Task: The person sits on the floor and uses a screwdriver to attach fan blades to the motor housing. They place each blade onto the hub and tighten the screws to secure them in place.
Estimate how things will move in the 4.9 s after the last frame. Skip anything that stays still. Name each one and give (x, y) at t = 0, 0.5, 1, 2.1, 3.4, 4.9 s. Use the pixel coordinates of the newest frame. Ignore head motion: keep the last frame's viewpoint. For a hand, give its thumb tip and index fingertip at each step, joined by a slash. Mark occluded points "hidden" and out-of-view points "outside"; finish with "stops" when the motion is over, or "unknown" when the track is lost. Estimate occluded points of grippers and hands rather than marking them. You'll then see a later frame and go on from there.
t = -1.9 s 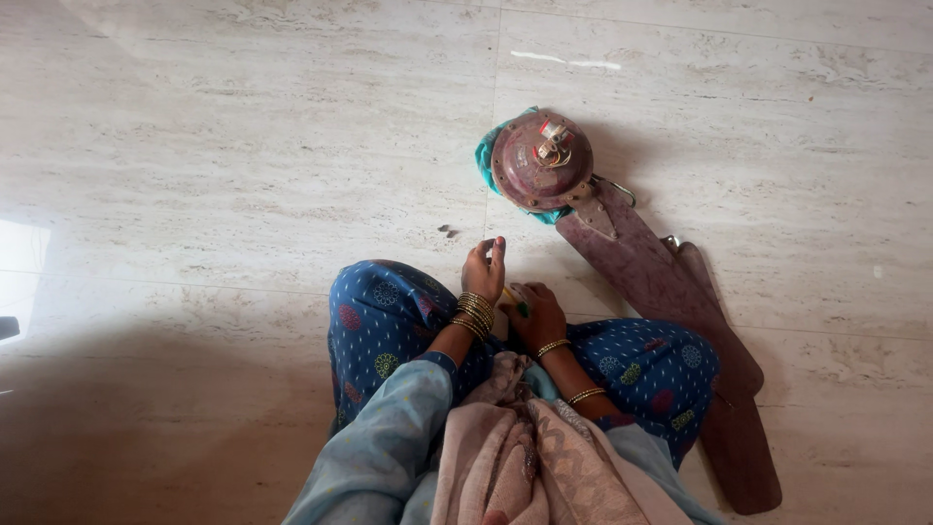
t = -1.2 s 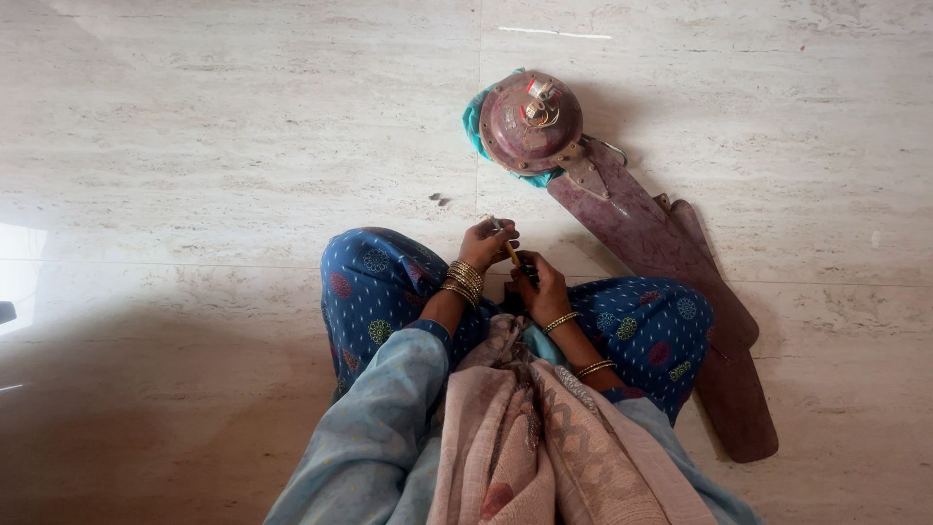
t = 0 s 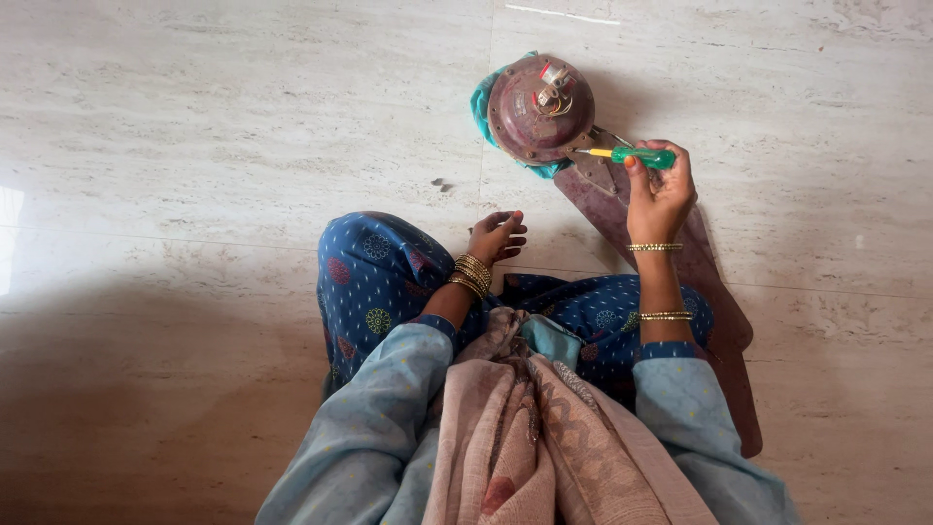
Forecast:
green and yellow screwdriver: (624, 155) (611, 136) (606, 138) (603, 127) (605, 147) (595, 133)
left hand: (521, 213)/(517, 218) (521, 218)/(519, 220) (524, 218)/(519, 221) (525, 217)/(520, 219) (608, 174)/(596, 132) (598, 141)/(597, 119)
right hand: (628, 155)/(649, 144) (609, 133)/(630, 120) (606, 137)/(626, 124) (606, 122)/(608, 98) (594, 145)/(608, 129) (596, 132)/(605, 110)

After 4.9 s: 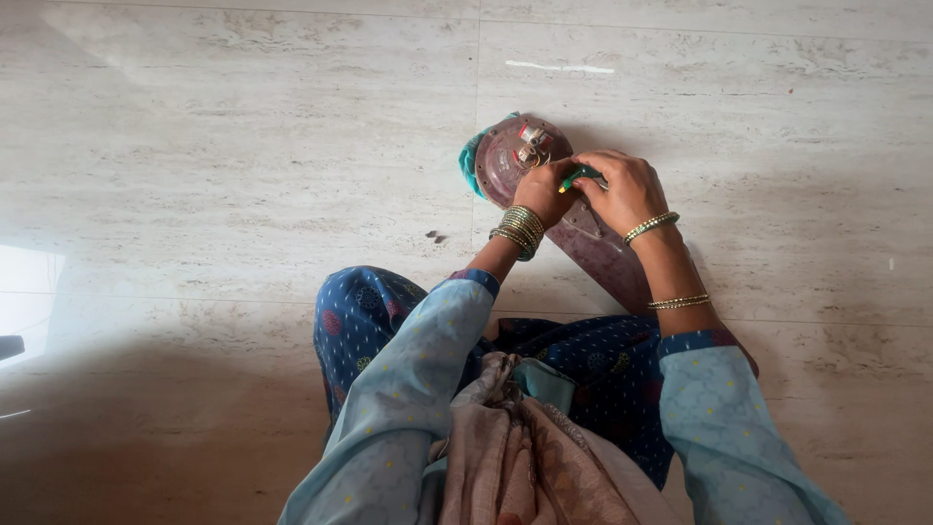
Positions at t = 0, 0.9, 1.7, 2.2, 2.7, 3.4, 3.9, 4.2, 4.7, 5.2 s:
left hand: (582, 186)/(580, 165) (586, 182)/(583, 161) (585, 178)/(585, 157) (584, 176)/(586, 156) (584, 177)/(584, 155) (583, 180)/(581, 154) (585, 185)/(589, 163) (585, 182)/(589, 161) (527, 237)/(521, 228) (517, 270)/(514, 265)
right hand: (575, 179)/(582, 159) (577, 171)/(593, 156) (578, 169)/(582, 147) (577, 167)/(591, 150) (582, 168)/(585, 151) (579, 168)/(586, 150) (587, 172)/(588, 159) (587, 167)/(594, 160) (590, 192)/(589, 196) (586, 190)/(592, 192)

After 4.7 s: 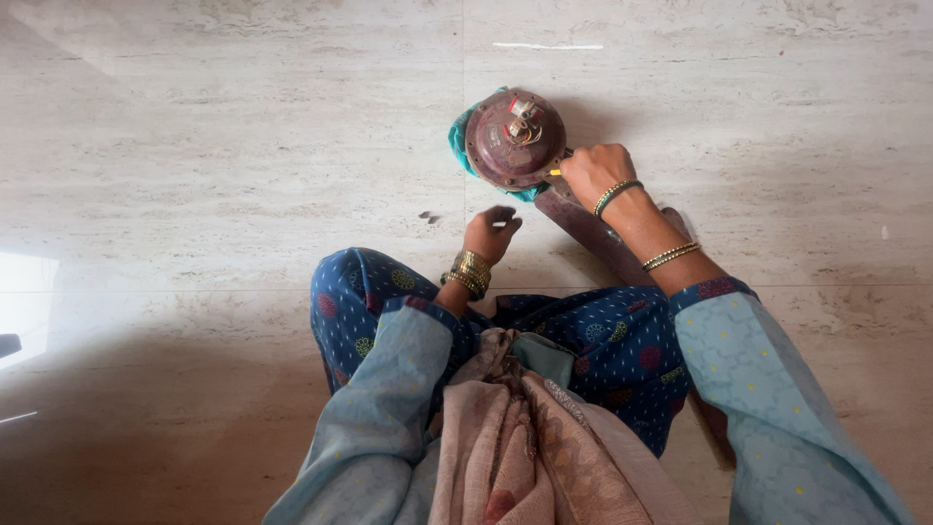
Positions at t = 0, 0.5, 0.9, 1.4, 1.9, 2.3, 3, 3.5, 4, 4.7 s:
green and yellow screwdriver: (569, 171) (566, 167) (573, 170) (568, 169) (588, 185) (591, 171) (583, 171) (562, 168) (566, 165) (581, 165)
left hand: (520, 220)/(513, 211) (512, 254)/(508, 250) (511, 255)/(505, 253) (511, 256)/(505, 254) (512, 258)/(506, 256) (515, 258)/(508, 254) (517, 258)/(510, 254) (518, 260)/(511, 255) (519, 260)/(512, 254) (483, 232)/(477, 231)
right hand: (579, 170)/(578, 175) (575, 169)/(582, 170) (580, 168)/(580, 167) (571, 174)/(585, 171) (583, 183)/(591, 192) (597, 177)/(593, 175) (597, 174)/(592, 177) (576, 169)/(579, 176) (571, 174)/(570, 166) (577, 178)/(583, 163)

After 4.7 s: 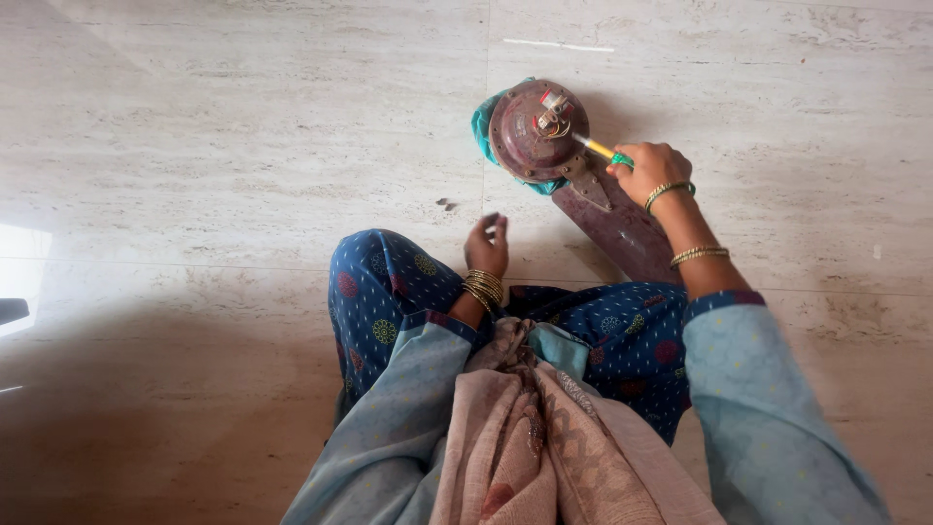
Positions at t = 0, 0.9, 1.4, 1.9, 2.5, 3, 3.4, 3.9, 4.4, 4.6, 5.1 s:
green and yellow screwdriver: (614, 156) (568, 244) (544, 253) (574, 243) (593, 249) (606, 244) (628, 225) (663, 216) (626, 224) (621, 223) (615, 224)
round maroon fan motor housing: (538, 131) (538, 131) (538, 131) (538, 131) (538, 131) (534, 122) (533, 120) (531, 115) (516, 103) stops
maroon fan blade: (644, 249) (644, 249) (644, 249) (644, 249) (644, 249) (688, 244) (712, 214) (725, 149) (708, 126) (707, 129) (713, 80)
left hand: (505, 219)/(497, 217) (517, 304)/(511, 298) (519, 313)/(515, 311) (525, 303)/(520, 302) (513, 226)/(503, 204) (493, 206)/(499, 153) (500, 214)/(496, 156) (500, 181)/(493, 124) (494, 121)/(460, 82) (497, 111)/(465, 73) (500, 123)/(461, 115)
right hand: (608, 170)/(615, 154) (558, 254)/(566, 241) (538, 265)/(546, 251) (563, 254)/(572, 247) (568, 249)/(578, 243) (583, 244)/(599, 232) (603, 227)/(620, 213) (642, 211)/(657, 202) (606, 218)/(614, 212) (603, 217)/(609, 209) (593, 218)/(600, 211)

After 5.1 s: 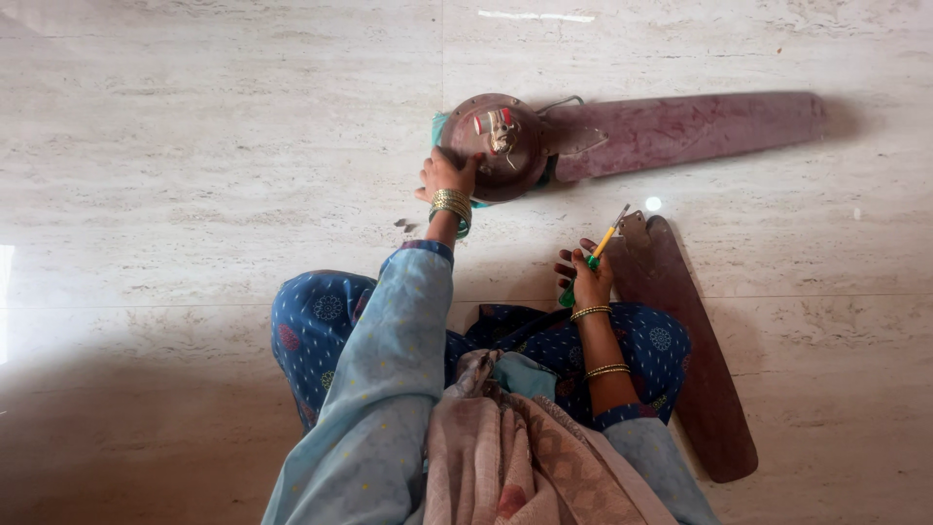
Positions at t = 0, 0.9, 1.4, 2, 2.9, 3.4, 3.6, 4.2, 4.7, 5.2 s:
green and yellow screwdriver: (596, 255) (588, 252) (569, 250) (521, 268) (520, 286) (520, 286) (520, 289) (512, 282) stops
round maroon fan motor housing: (494, 147) (503, 163) (496, 166) (504, 162) (509, 158) (522, 163) (522, 163) (522, 163) (522, 163) (512, 148)
maroon fan blade: (688, 131) (528, 26) (451, 39) (393, 43) (315, 112) (338, 128) (338, 128) (338, 128) (338, 128) (321, 112)
maroon fan blade: (691, 341) (691, 341) (691, 341) (691, 341) (691, 341) (691, 341) (691, 341) (733, 351) (694, 322) (693, 323)
left hand: (480, 158)/(440, 150) (462, 162)/(455, 168) (472, 196)/(462, 197) (475, 193)/(473, 199) (503, 201)/(502, 203) (437, 204)/(436, 205) (473, 223)/(469, 224) (519, 320)/(503, 314) (508, 233)/(477, 214) (543, 203)/(490, 197)
right hand: (576, 250)/(581, 243) (565, 256)/(572, 247) (546, 258)/(557, 246) (526, 284)/(528, 267) (515, 292)/(511, 276) (531, 283)/(539, 264) (539, 282)/(545, 264) (657, 242)/(677, 226) (649, 291)/(697, 240) (658, 301)/(674, 267)

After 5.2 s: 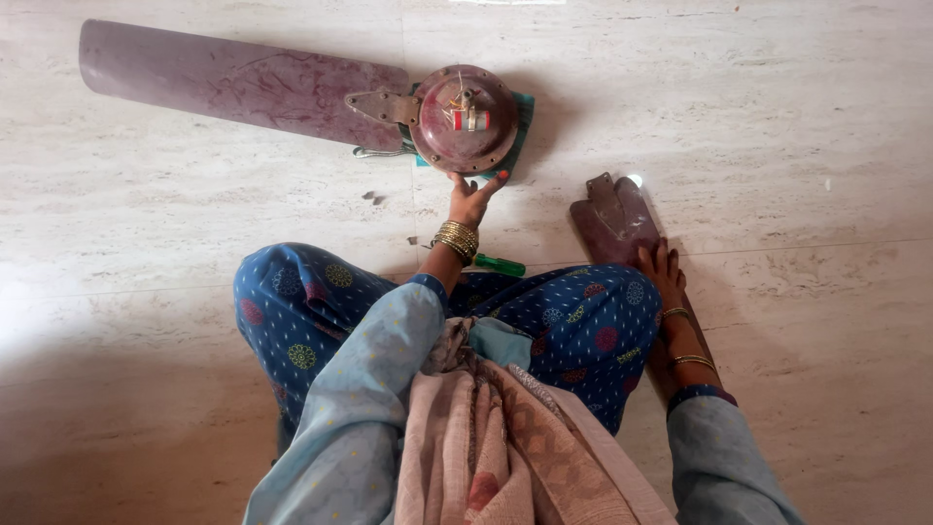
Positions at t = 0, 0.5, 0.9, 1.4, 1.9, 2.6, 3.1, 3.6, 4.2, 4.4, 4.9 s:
maroon fan blade: (243, 85) (244, 194) (237, 187) (235, 167) stops
maroon fan blade: (656, 292) (651, 292) (658, 295) (639, 232) (594, 225) (581, 235) (576, 238) (575, 233) (572, 231) (567, 226) (581, 225)
left hand: (503, 177)/(450, 173) (455, 167)/(419, 179) (322, 163)/(342, 171) (340, 166)/(361, 177) (400, 178)/(396, 193) (430, 187)/(427, 196) (431, 190)/(429, 197) (437, 193)/(434, 202) (438, 199)/(435, 208) (437, 194)/(438, 201) (307, 186)/(309, 175)
right hand: (623, 271)/(637, 237) (626, 274)/(641, 237) (644, 279)/(655, 238) (598, 244)/(636, 187) (548, 247)/(557, 181) (543, 257)/(557, 187) (538, 244)/(563, 183) (591, 197)/(599, 186) (585, 175)/(591, 177) (548, 188)/(557, 174) (441, 282)/(439, 271)

